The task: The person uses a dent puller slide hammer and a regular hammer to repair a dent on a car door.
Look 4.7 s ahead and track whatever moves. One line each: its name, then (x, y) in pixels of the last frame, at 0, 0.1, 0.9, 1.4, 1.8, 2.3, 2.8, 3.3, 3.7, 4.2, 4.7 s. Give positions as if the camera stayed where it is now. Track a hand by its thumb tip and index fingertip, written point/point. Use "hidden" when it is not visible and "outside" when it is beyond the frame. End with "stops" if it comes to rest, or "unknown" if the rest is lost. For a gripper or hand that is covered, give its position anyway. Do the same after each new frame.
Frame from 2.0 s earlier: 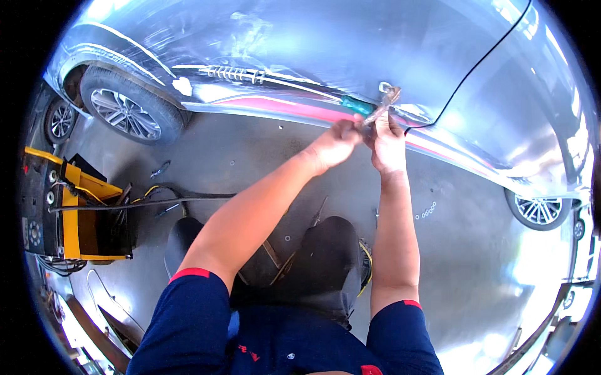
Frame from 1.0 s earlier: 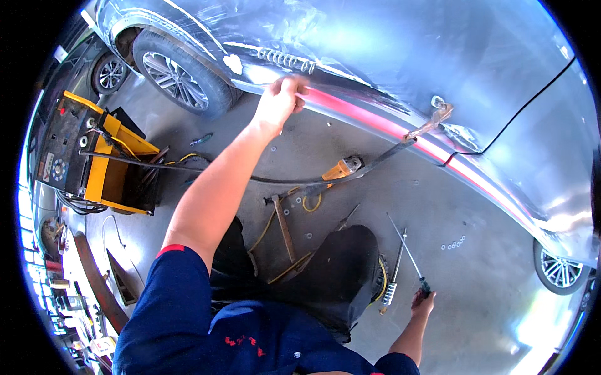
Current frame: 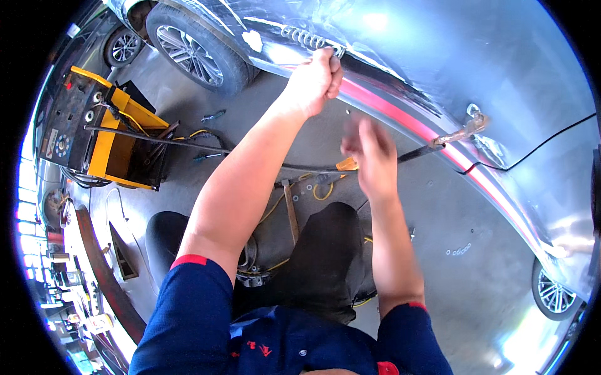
bunch of metal pulling washers: (308, 39) (308, 39) (307, 70) (329, 106) (342, 138) (350, 133) (332, 125) (320, 73) (298, 99) (324, 143) (315, 143)
left hand: (329, 51)/(329, 69) (330, 58)/(329, 74) (319, 82)/(320, 103) (326, 98)/(315, 101) (328, 51)/(314, 58) (322, 40)/(326, 52) (291, 44)/(310, 56) (293, 33)/(294, 49) (302, 72)/(295, 76) (304, 33)/(298, 40) (301, 88)/(298, 103)
right hand: (368, 122)/(352, 124) (367, 76)/(349, 79) (323, 87)/(322, 96) (352, 118)/(342, 118) (353, 134)/(348, 134) (356, 121)/(351, 117) (343, 108)/(334, 108) (343, 56)/(322, 68) (332, 81)/(313, 84) (340, 131)/(331, 134) (334, 127)/(322, 128)

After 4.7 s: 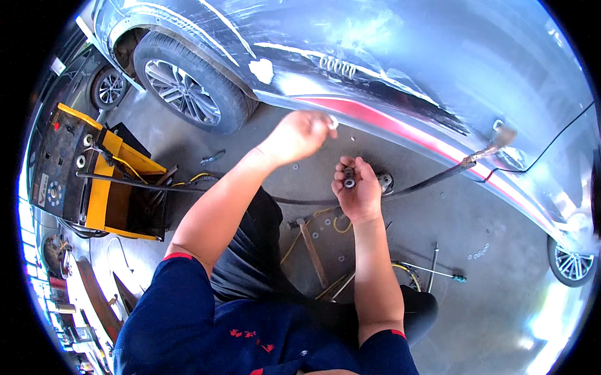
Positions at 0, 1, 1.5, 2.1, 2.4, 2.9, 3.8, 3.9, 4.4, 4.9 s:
bunch of metal pulling washers: (348, 178) (353, 172) (355, 173) (351, 173) (353, 173) (352, 173) (351, 171) (350, 172) (354, 171) (366, 180)
left hand: (327, 121)/(323, 137) (304, 71)/(300, 85) (327, 69)/(318, 78) (323, 99)/(324, 119) (338, 86)/(328, 98) (324, 75)/(327, 92) (342, 65)/(339, 76) (336, 68)/(338, 79) (353, 64)/(341, 73) (346, 165)/(351, 180)
right hand: (359, 159)/(347, 161) (363, 157)/(354, 161) (366, 156)/(357, 158) (364, 154)/(352, 157) (364, 156)/(354, 157) (364, 154)/(355, 158) (360, 153)/(352, 156) (360, 154)/(352, 157) (364, 154)/(355, 156) (372, 166)/(368, 159)

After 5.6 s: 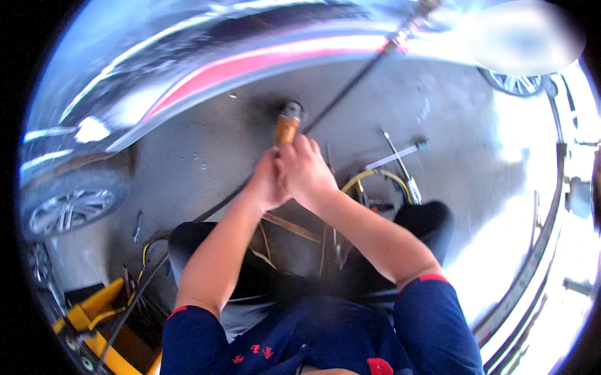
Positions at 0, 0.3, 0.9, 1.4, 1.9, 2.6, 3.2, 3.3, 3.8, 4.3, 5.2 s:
body hammer with wooden handle: (291, 228) (291, 228) (291, 228) (271, 219) (266, 217) (283, 187) (306, 207) (304, 212) (332, 170) (375, 189) (305, 176)
bunch of metal pulling washers: (279, 167) (277, 167) (272, 166) hidden hidden hidden hidden (237, 164) (236, 171) stops
left hand: (279, 147)/(302, 152) (282, 153)/(298, 155) (264, 153)/(272, 151) (162, 169)/(179, 159) outside outside (238, 165)/(239, 166) (235, 165)/(239, 163) (207, 131)/(236, 99) (277, 29)/outside (178, 50)/outside
right hand: (289, 168)/(288, 156) (290, 185)/(288, 166) (339, 195)/(340, 189) (276, 224)/(274, 204) (253, 217)/(259, 218) (264, 183)/(261, 187) (302, 192)/(304, 191) (301, 201)/(303, 200) (338, 149)/(335, 148) (384, 164)/(379, 156) (265, 131)/(266, 127)

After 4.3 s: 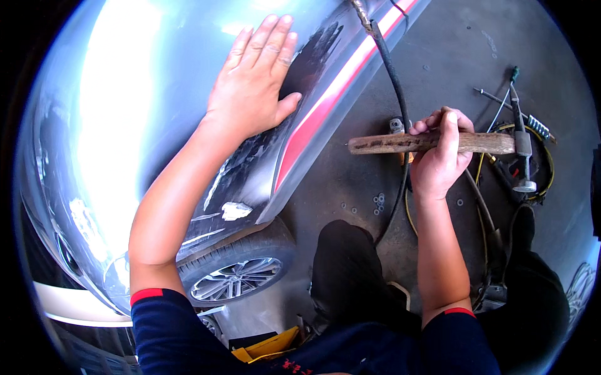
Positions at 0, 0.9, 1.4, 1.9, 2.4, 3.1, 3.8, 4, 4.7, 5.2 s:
body hammer with wooden handle: (446, 142) (388, 167) (366, 94) (356, 92) (356, 90) (369, 98) (402, 134) (353, 136) (351, 137) (350, 143)
left hand: (295, 88)/(293, 32) (254, 141)/(250, 88) (263, 140)/(258, 86) unknown
right hand: (455, 115)/(448, 111) (344, 154)/(345, 152) (341, 106)/(347, 114) (335, 99)/(340, 94) (340, 103)/(341, 94) (345, 106)/(348, 99) (354, 125)/(363, 142) (325, 147)/(338, 152) (313, 140)/(319, 133) (315, 146)/(318, 143)

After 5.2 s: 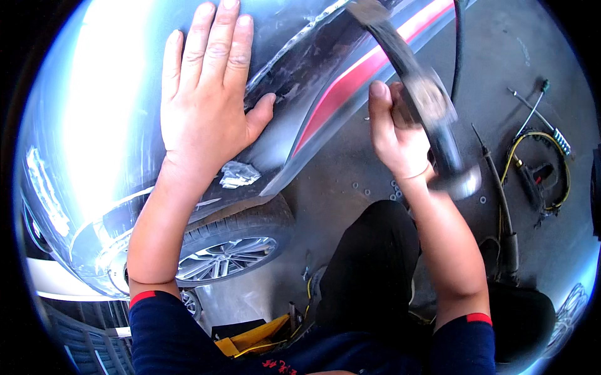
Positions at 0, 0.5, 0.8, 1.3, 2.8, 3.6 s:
body hammer with wooden handle: (413, 105) (385, 86) (398, 104) (377, 96) (388, 81) (387, 94)
right hand: (367, 101)/(372, 97) (356, 97)/(366, 93) (360, 94)/(367, 90) (360, 91)/(360, 87) (350, 79)/(358, 85) (346, 98)/(362, 97)

